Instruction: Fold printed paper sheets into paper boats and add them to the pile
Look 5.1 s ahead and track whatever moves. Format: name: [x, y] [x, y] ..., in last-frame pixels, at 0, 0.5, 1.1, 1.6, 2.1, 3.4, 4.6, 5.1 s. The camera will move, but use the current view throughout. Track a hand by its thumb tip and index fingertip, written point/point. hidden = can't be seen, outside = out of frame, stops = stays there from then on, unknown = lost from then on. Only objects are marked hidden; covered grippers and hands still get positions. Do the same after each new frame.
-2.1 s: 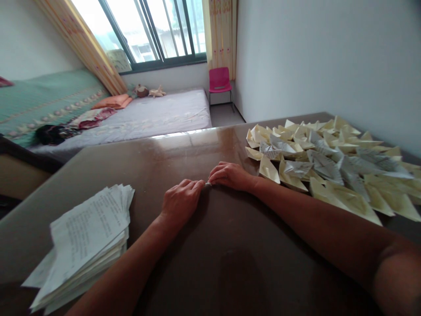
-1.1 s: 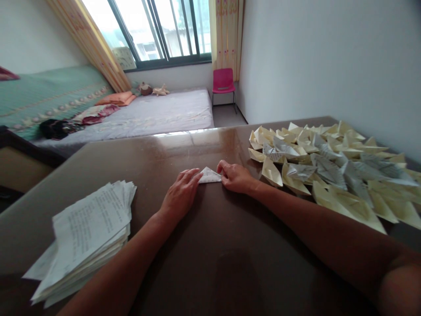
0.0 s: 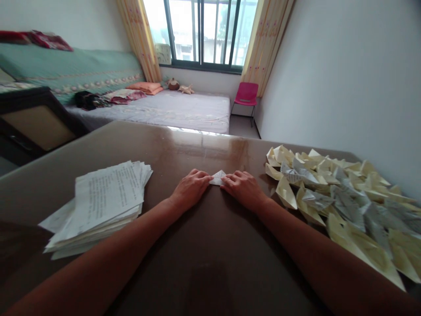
folded white printed paper: [218, 178] [219, 172] [216, 183] [221, 190] [223, 195] [218, 200] [220, 198] [218, 202]
left hand: [210, 183]/[215, 180] [208, 176]/[207, 170] [216, 183]/[216, 177] [211, 189]/[216, 177] [211, 195]/[216, 193] [212, 194]/[213, 190] [213, 209]/[213, 207] [214, 201]/[215, 200]
right hand: [223, 188]/[222, 182] [229, 181]/[225, 178] [222, 191]/[223, 189] [228, 189]/[225, 183] [235, 196]/[228, 196] [228, 200]/[225, 201] [225, 200]/[215, 186] [222, 202]/[209, 190]

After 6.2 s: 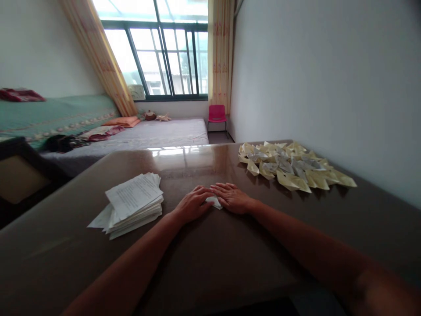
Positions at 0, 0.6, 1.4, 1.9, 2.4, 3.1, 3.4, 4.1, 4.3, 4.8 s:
left hand: [213, 204]/[216, 198] [212, 204]/[213, 203] [211, 201]/[212, 202] [208, 195]/[210, 192] [210, 193]/[211, 193] [203, 203]/[209, 200] [203, 205]/[206, 203] [202, 201]/[206, 203] [205, 200]/[207, 201] [210, 193]/[207, 194]
right hand: [218, 200]/[210, 190] [220, 194]/[212, 188] [221, 197]/[218, 198] [218, 191]/[219, 189] [218, 191]/[218, 191] [226, 199]/[220, 195] [228, 196]/[225, 196] [219, 201]/[220, 198] [219, 200]/[218, 194] [216, 194]/[218, 183]

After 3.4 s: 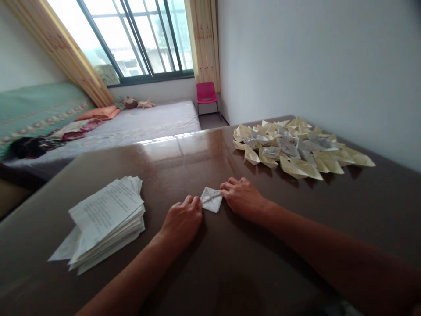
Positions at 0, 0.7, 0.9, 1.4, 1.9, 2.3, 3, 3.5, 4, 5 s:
folded white printed paper: [211, 200] [210, 208] [210, 210] [208, 201] [206, 192] [210, 198] stops
left hand: [196, 211]/[200, 206] [194, 207]/[200, 208] [197, 206]/[200, 206] [202, 197]/[199, 198] [200, 199]/[200, 188] [203, 207]/[209, 205] [201, 196]/[205, 189] [203, 206]/[210, 201] [195, 210]/[202, 205] [203, 203]/[202, 191]
right hand: [225, 197]/[222, 196] [215, 203]/[216, 199] [214, 203]/[213, 196] [209, 198]/[211, 183] [217, 194]/[214, 192] [219, 205]/[215, 205] [216, 194]/[217, 191] [216, 196]/[214, 196] [227, 204]/[222, 200] [226, 197]/[224, 197]

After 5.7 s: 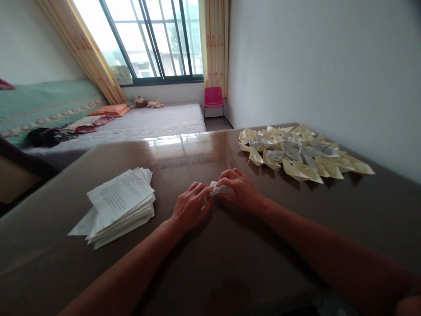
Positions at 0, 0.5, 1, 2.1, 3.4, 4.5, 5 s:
folded white printed paper: [217, 189] [216, 188] [216, 191] [210, 188] [215, 197] [215, 197] [214, 192]
left hand: [211, 199]/[217, 190] [209, 190]/[209, 180] [214, 195]/[213, 187] [211, 194]/[212, 187] [208, 201]/[211, 200] [210, 209]/[219, 201] [214, 211]/[221, 201]
right hand: [220, 195]/[217, 189] [217, 192]/[219, 195] [217, 195]/[219, 198] [214, 193]/[211, 183] [224, 198]/[219, 199] [225, 205]/[214, 197] [223, 209]/[214, 197]

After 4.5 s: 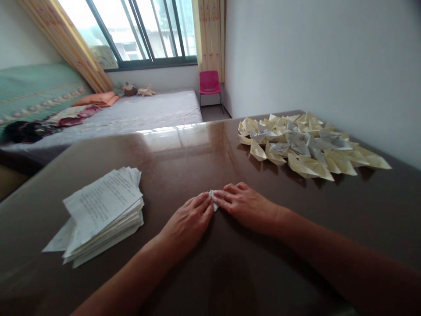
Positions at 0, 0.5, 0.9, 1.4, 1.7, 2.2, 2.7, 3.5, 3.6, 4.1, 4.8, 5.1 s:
folded white printed paper: [213, 200] [211, 194] [213, 200] [213, 202] [213, 205] [212, 202] [213, 199] [210, 191] [210, 190] [210, 194] stops
left hand: [208, 216]/[218, 204] [212, 218]/[220, 205] [209, 203]/[207, 189] [206, 198]/[206, 196] [206, 199]/[208, 197] [201, 199]/[202, 196] [205, 198]/[208, 193] [202, 201]/[204, 195] [201, 198]/[200, 199] [207, 203]/[206, 205] [198, 203]/[195, 196] [201, 201]/[198, 201]
right hand: [224, 209]/[211, 201] [222, 212]/[211, 199] [218, 199]/[212, 183] [217, 198]/[216, 193] [217, 199]/[219, 198] [218, 196]/[220, 193] [220, 190]/[216, 189] [226, 187]/[224, 186] [227, 185]/[225, 184] [221, 206]/[218, 200] [223, 194]/[224, 197] [220, 195]/[223, 197]

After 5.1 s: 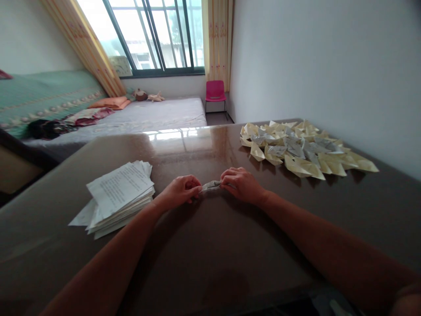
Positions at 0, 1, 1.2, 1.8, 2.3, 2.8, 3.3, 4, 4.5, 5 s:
folded white printed paper: [211, 186] [211, 183] [211, 185] [213, 191] [213, 192] [214, 192] [214, 192] [218, 188] [215, 188] [222, 194]
left hand: [204, 190]/[201, 191] [200, 182]/[203, 180] [201, 185]/[203, 182] [199, 196]/[205, 196] [203, 195]/[205, 198] [211, 195]/[206, 198] [212, 195]/[208, 198] [205, 193]/[203, 193] [208, 193]/[209, 195] [208, 198]/[211, 198]
right hand: [222, 186]/[223, 189] [223, 185]/[224, 188] [222, 187]/[224, 189] [224, 190]/[225, 191] [223, 193]/[226, 194] [221, 193]/[223, 194] [218, 192]/[220, 195] [230, 192]/[229, 185] [224, 189]/[225, 188] [222, 191]/[223, 187]

